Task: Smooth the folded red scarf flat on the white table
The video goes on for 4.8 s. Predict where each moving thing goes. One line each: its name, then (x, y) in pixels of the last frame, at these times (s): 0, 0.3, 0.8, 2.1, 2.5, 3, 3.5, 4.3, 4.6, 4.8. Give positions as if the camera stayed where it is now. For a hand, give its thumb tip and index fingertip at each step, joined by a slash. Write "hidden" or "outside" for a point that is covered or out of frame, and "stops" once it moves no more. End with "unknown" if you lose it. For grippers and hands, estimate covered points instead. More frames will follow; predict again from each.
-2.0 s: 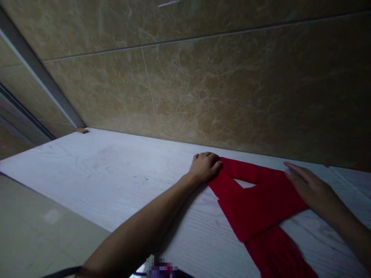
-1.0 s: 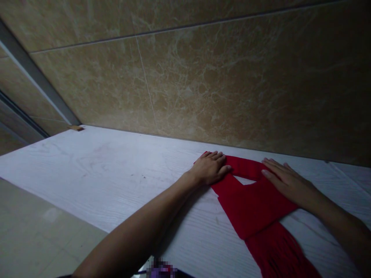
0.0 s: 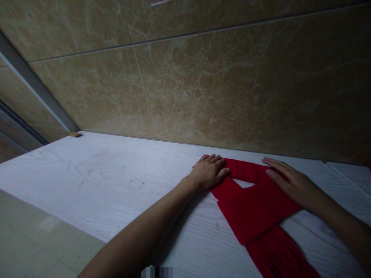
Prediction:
right hand: (266, 170)/(258, 163) (269, 169)/(261, 163) (273, 167)/(265, 161) (269, 169)/(261, 165) (271, 169)/(264, 165) stops

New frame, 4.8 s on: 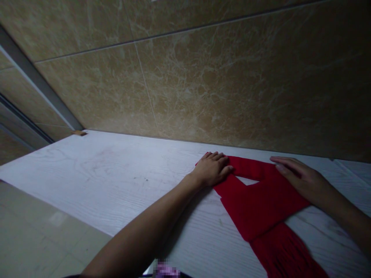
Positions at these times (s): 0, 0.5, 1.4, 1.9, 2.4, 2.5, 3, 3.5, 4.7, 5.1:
right hand: (277, 165)/(270, 161) (278, 166)/(271, 162) (277, 166)/(271, 162) (276, 167)/(271, 164) (276, 166)/(270, 162) (277, 166)/(271, 160) (272, 171)/(267, 163) (275, 167)/(269, 157) (265, 173)/(262, 163) (264, 172)/(262, 163)

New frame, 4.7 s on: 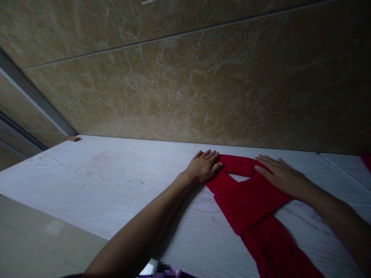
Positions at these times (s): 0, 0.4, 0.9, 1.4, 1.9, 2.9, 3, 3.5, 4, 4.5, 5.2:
right hand: (256, 169)/(254, 160) (255, 168)/(254, 160) (256, 168)/(254, 160) (258, 168)/(254, 160) (254, 168)/(250, 159) (258, 164)/(253, 157) (257, 164)/(253, 157) (257, 163)/(253, 157) (257, 163)/(254, 157) (258, 164)/(255, 158) (261, 162)/(258, 154)

